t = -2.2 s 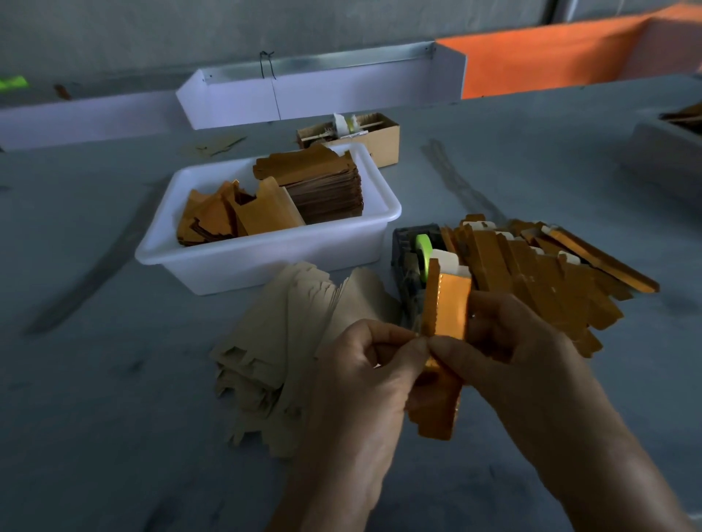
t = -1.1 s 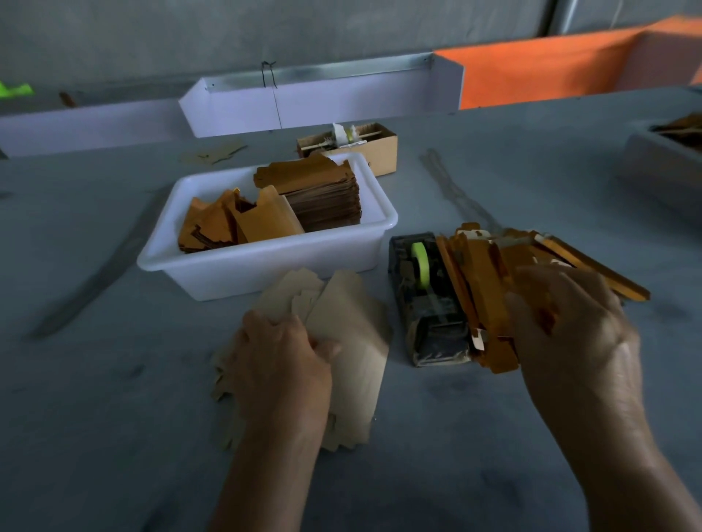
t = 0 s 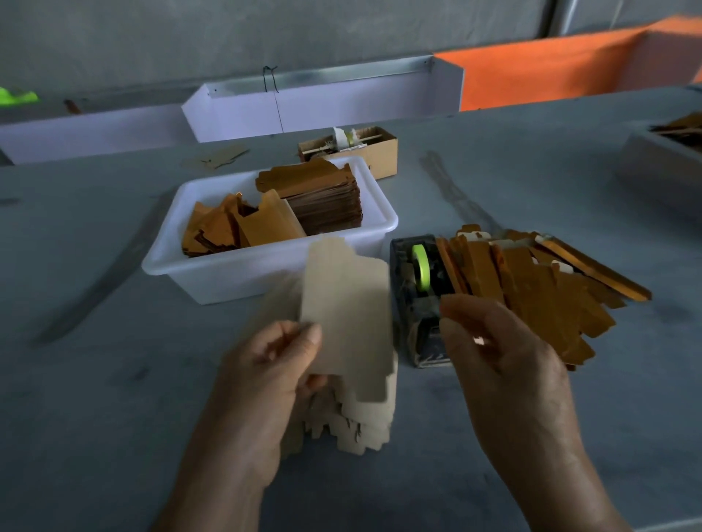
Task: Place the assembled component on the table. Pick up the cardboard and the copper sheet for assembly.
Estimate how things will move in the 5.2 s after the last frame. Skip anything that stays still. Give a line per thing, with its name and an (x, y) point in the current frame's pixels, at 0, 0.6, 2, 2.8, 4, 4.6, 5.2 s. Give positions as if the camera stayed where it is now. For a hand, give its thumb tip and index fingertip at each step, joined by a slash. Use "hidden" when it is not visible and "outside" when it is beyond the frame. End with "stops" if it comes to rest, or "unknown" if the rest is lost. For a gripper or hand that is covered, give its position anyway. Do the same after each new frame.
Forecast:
copper foil cardboard box blank: (348, 318) (374, 346) (407, 383) (409, 384) (398, 343) (442, 321) (451, 334)
left hand: (325, 327)/(330, 342) (386, 344)/(378, 329) (400, 362)/(398, 338) (392, 379)/(395, 378) (384, 338)/(386, 343) (434, 312)/(433, 319) (447, 328)/(446, 335)
right hand: (443, 322)/(435, 299) (400, 361)/(391, 354) (401, 347)/(394, 341) (401, 339)/(405, 368) (444, 297)/(442, 313) (442, 326)/(447, 337) (480, 331)/(467, 329)

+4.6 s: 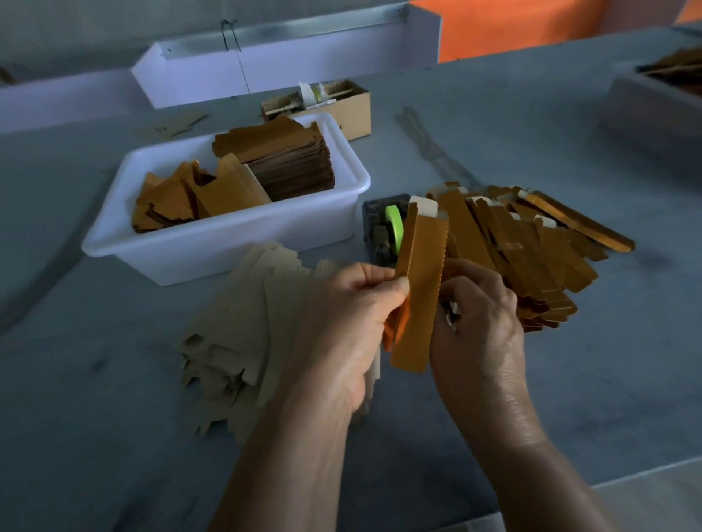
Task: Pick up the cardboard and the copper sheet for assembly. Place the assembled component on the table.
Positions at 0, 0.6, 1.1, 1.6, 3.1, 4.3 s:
copper foil cardboard box blank: (418, 285) (427, 300) (415, 322) (416, 332) (509, 218) (570, 269)
left hand: (410, 276)/(409, 283) (424, 292)/(423, 300) (417, 313)/(418, 313) (408, 311)/(417, 330) (333, 320)/(271, 311) (295, 302)/(294, 318)
right hand: (421, 291)/(426, 302) (459, 293)/(444, 292) (414, 319)/(427, 280) (404, 329)/(425, 305) (528, 212)/(526, 186) (430, 283)/(426, 265)

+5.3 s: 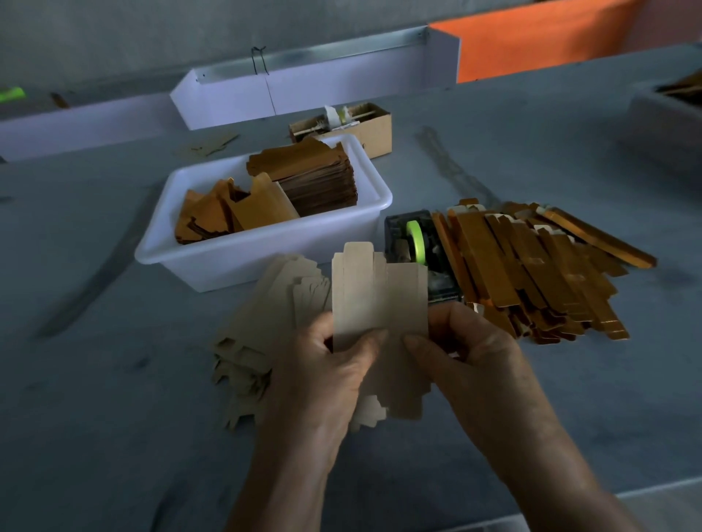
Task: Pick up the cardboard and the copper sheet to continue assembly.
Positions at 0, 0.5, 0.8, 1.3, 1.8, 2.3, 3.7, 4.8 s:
copper foil cardboard box blank: (381, 327) (367, 318) (384, 345) (408, 359) (429, 338) (360, 313) (428, 303) (445, 326)
left hand: (387, 325)/(382, 321) (387, 314)/(394, 317) (392, 326)/(400, 334) (401, 337)/(401, 321) (423, 371)/(415, 340) (347, 316)/(349, 314) (420, 296)/(419, 306) (445, 321)/(440, 320)
right hand: (404, 335)/(404, 334) (395, 323)/(379, 325) (396, 332)/(391, 330) (406, 326)/(401, 332) (405, 323)/(405, 348) (476, 272)/(466, 282) (445, 306)/(443, 313) (460, 327)/(447, 327)

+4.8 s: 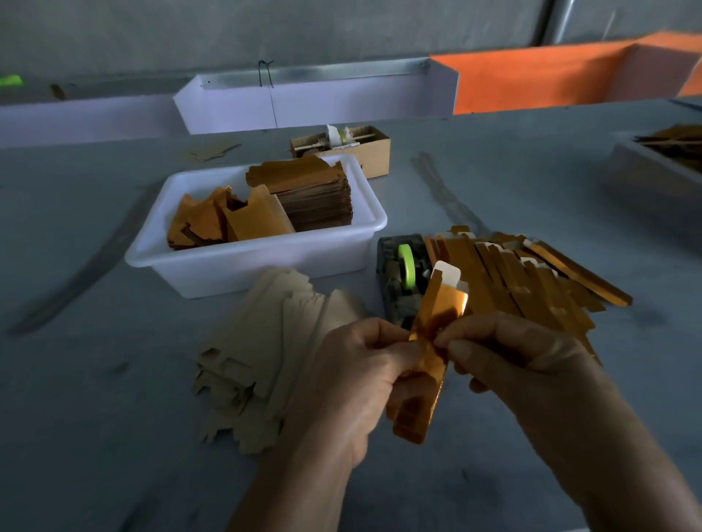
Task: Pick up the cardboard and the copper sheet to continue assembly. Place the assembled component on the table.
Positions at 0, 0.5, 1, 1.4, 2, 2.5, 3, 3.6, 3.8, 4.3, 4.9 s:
copper foil cardboard box blank: (431, 351) (428, 365) (432, 368) (429, 357) (425, 375) (447, 334) (501, 309) stops
copper foil cardboard box blank: hidden hidden hidden hidden hidden (341, 328) (341, 328) (300, 314) (343, 344) (356, 360) (359, 362)
left hand: (431, 345)/(427, 344) (435, 351)/(436, 357) (422, 351)/(430, 367) (411, 347)/(426, 353) (422, 387)/(431, 386) (395, 382)/(384, 380) (317, 341)/(278, 336) (260, 326)/(270, 340) (293, 343)/(300, 359) (385, 369)/(355, 343) (381, 349)/(372, 340)
right hand: (446, 353)/(433, 352) (424, 352)/(444, 327) (420, 347)/(442, 329) (414, 360)/(445, 335) (408, 392)/(403, 360) (450, 330)/(433, 313) (528, 304)/(526, 285) (399, 362)/(394, 367) (345, 369)/(349, 350) (364, 380)/(354, 369) (360, 382)/(384, 378)

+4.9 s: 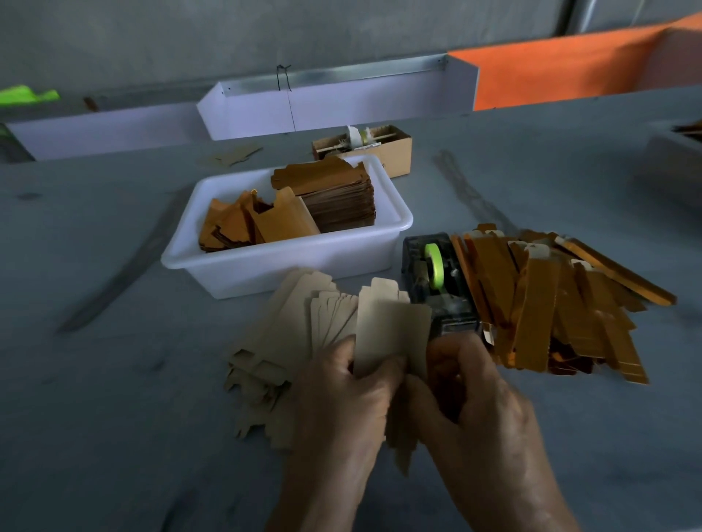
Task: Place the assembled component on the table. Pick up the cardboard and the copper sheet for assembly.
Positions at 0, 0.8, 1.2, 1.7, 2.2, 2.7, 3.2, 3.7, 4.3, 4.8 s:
copper foil cardboard box blank: (393, 362) (417, 364) (424, 409) (439, 380) (452, 368) (401, 374) (402, 369) (411, 351) (459, 332) (462, 329)
left hand: (414, 349)/(404, 340) (449, 362)/(428, 393) (420, 365)/(425, 367) (436, 406)/(435, 382) (461, 461)/(456, 391) (390, 371)/(399, 379) (395, 360)/(401, 365) (402, 343)/(406, 357) (447, 314)/(449, 325) (454, 312)/(456, 322)
right hand: (394, 382)/(419, 378) (383, 422)/(395, 346) (429, 381)/(405, 365) (424, 357)/(423, 348) (427, 359)/(427, 365) (482, 312)/(479, 312) (446, 302)/(448, 317) (464, 317)/(466, 333) (459, 330)/(464, 336) (502, 336)/(505, 342)

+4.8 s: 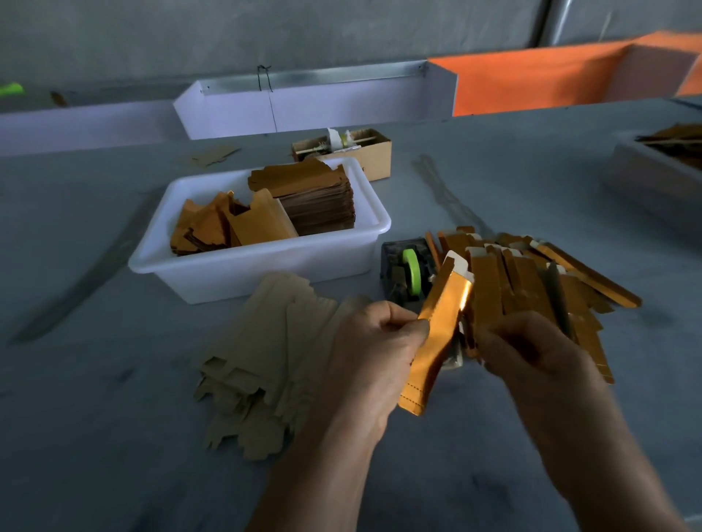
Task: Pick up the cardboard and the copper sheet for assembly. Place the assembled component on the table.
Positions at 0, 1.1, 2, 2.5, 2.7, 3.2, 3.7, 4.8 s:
copper foil cardboard box blank: (437, 332) (445, 352) (452, 347) (563, 282) (565, 285) (567, 299) stops
copper foil cardboard box blank: hidden hidden (353, 372) (353, 372) (353, 372) (348, 367) (380, 354) (393, 376)
left hand: (430, 315)/(431, 325) (439, 341)/(455, 360) (429, 350)/(451, 352) (331, 341)/(292, 324) (328, 344)/(295, 333) (336, 350)/(316, 359) (387, 375)/(379, 354) (413, 375)/(403, 352)
right hand: (477, 339)/(479, 344) (436, 352)/(461, 330) (441, 372)/(437, 355) (557, 252)/(583, 233) (537, 286)/(543, 265) (475, 354)/(465, 350) (411, 374)/(391, 362) (421, 389)/(407, 381)

